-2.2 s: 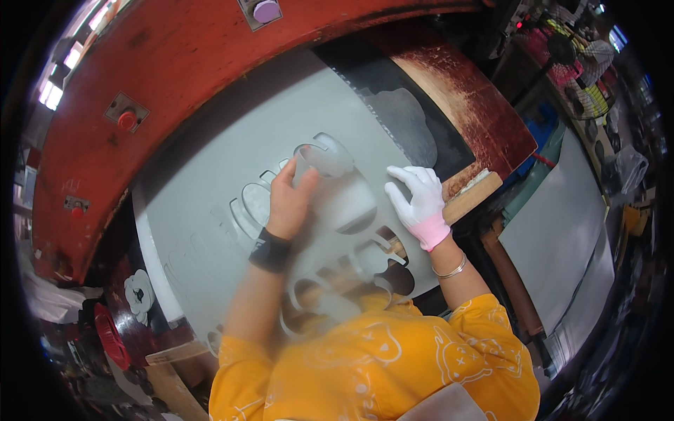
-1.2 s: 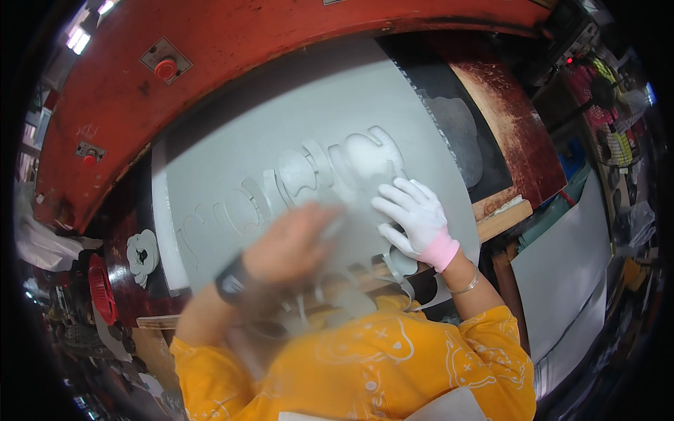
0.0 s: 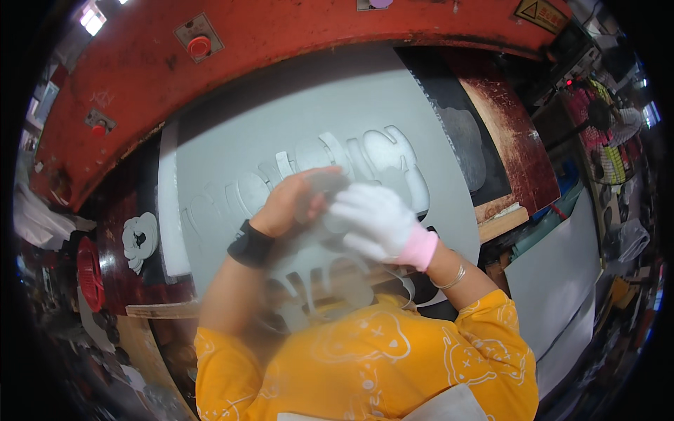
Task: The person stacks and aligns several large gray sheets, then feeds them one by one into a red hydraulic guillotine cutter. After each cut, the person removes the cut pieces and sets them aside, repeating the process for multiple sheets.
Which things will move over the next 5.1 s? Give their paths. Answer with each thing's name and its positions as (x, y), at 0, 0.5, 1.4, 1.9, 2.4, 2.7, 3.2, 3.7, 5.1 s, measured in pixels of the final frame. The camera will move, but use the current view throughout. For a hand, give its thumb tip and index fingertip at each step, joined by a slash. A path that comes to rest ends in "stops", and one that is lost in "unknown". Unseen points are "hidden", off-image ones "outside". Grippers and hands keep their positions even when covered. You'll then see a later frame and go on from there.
bunch of gray U-shaped cut pieces: (321, 195) (258, 120) (302, 231) (192, 145) (232, 255) (238, 250) (153, 200) (113, 185) (140, 230)
left hand: (312, 180)/(339, 170) (251, 71)/(268, 88) (289, 251)/(295, 211) (168, 120)/(193, 113) (233, 267)/(235, 229) (234, 259)/(238, 226) (142, 189)/(162, 172) (95, 164)/(102, 165) (206, 235)/(193, 209)
right hand: (355, 235)/(345, 216) (350, 247)/(334, 218) (344, 229)/(328, 206) (297, 265)/(274, 239) (297, 267)/(275, 238) (290, 263)/(267, 241) (252, 276)/(229, 255) (252, 276)/(225, 256) (435, 207)/(443, 183)

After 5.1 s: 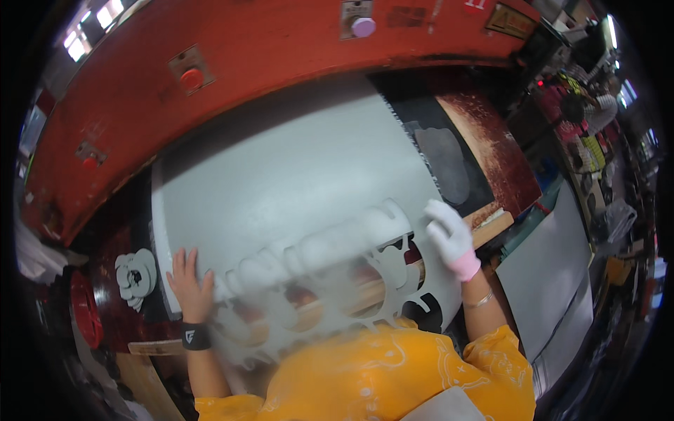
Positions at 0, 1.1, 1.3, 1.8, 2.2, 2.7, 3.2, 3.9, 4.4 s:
dark sole-shaped cutting die: (444, 163) (221, 228) (165, 235) (159, 248) (145, 256) (122, 263) (113, 210) stops
large gray sheet: (300, 210) (272, 228) (268, 208) (268, 208) (268, 208) (268, 208) (272, 206) (269, 178) (268, 191)
sliding press table with wooden handle rail: (305, 229) (305, 229) (305, 229) (305, 229) (305, 229) (305, 229) (290, 248) (271, 217) (266, 221)
left hand: (209, 276)/(193, 250) (211, 286)/(203, 266) (214, 285)/(207, 275) (208, 288)/(204, 285) (207, 287)/(203, 287) (203, 285)/(199, 283) (238, 284)/(234, 288) (218, 233)/(216, 237) (224, 251)/(223, 256)
right hand: (428, 225)/(433, 202) (270, 223)/(267, 177) (203, 244)/(197, 201) (194, 236)/(185, 192) (185, 233)/(180, 189) (188, 230)/(185, 185) (401, 36)/(430, 36) (310, 199)/(312, 180) (301, 198)/(315, 188)

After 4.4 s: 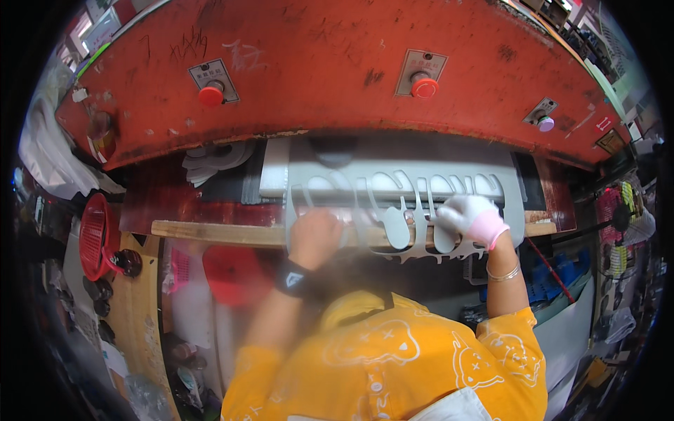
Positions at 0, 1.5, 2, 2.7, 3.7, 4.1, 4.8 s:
dark sole-shaped cutting die: (333, 151) (387, 191) (387, 151) hidden (394, 185) (436, 199) (430, 159)
large gray sheet: (398, 184) (387, 228) (402, 179) (405, 169) (397, 224) (397, 224) (393, 184)
sliding press table with wooden handle rail: (353, 200) (351, 238) (365, 199) (371, 185) (363, 239) (363, 239) (371, 200)
left hand: (338, 222)/(332, 226) (330, 260)/(323, 241) (359, 233)/(345, 235) (351, 196)/(338, 198) (355, 269)/(348, 232) (352, 275)/(345, 240) (363, 244)/(353, 244)
right hand: (438, 208)/(445, 203) (408, 203)/(425, 172) (539, 98)/(562, 107) (427, 213)/(430, 192) (403, 223)/(407, 181) (425, 238)/(436, 204) (528, 117)/(553, 121)

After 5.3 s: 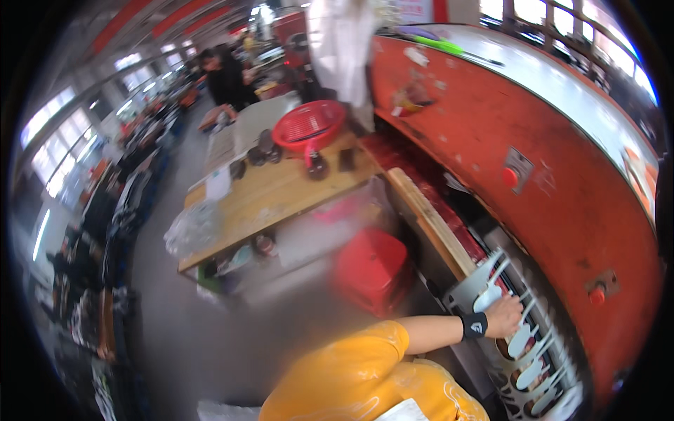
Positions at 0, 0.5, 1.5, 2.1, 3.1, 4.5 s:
dark sole-shaped cutting die: hidden hidden (536, 334) (550, 375) (550, 369) (550, 369)
large gray sheet: (527, 337) (515, 335) (523, 328) (523, 328) (525, 361) (528, 400)
sliding press table with wooden handle rail: (497, 284) (488, 277) (498, 327) (498, 327) (502, 365) (505, 407)
left hand: (512, 328)/(508, 323) (518, 323)/(515, 319) (478, 339)/(501, 322) (477, 335)/(500, 318) (474, 366)/(472, 363) (464, 408)/(460, 401)
right hand: (570, 390)/(577, 387) (536, 379)/(546, 384) (522, 348)/(550, 336) (548, 376)/(568, 364) unknown

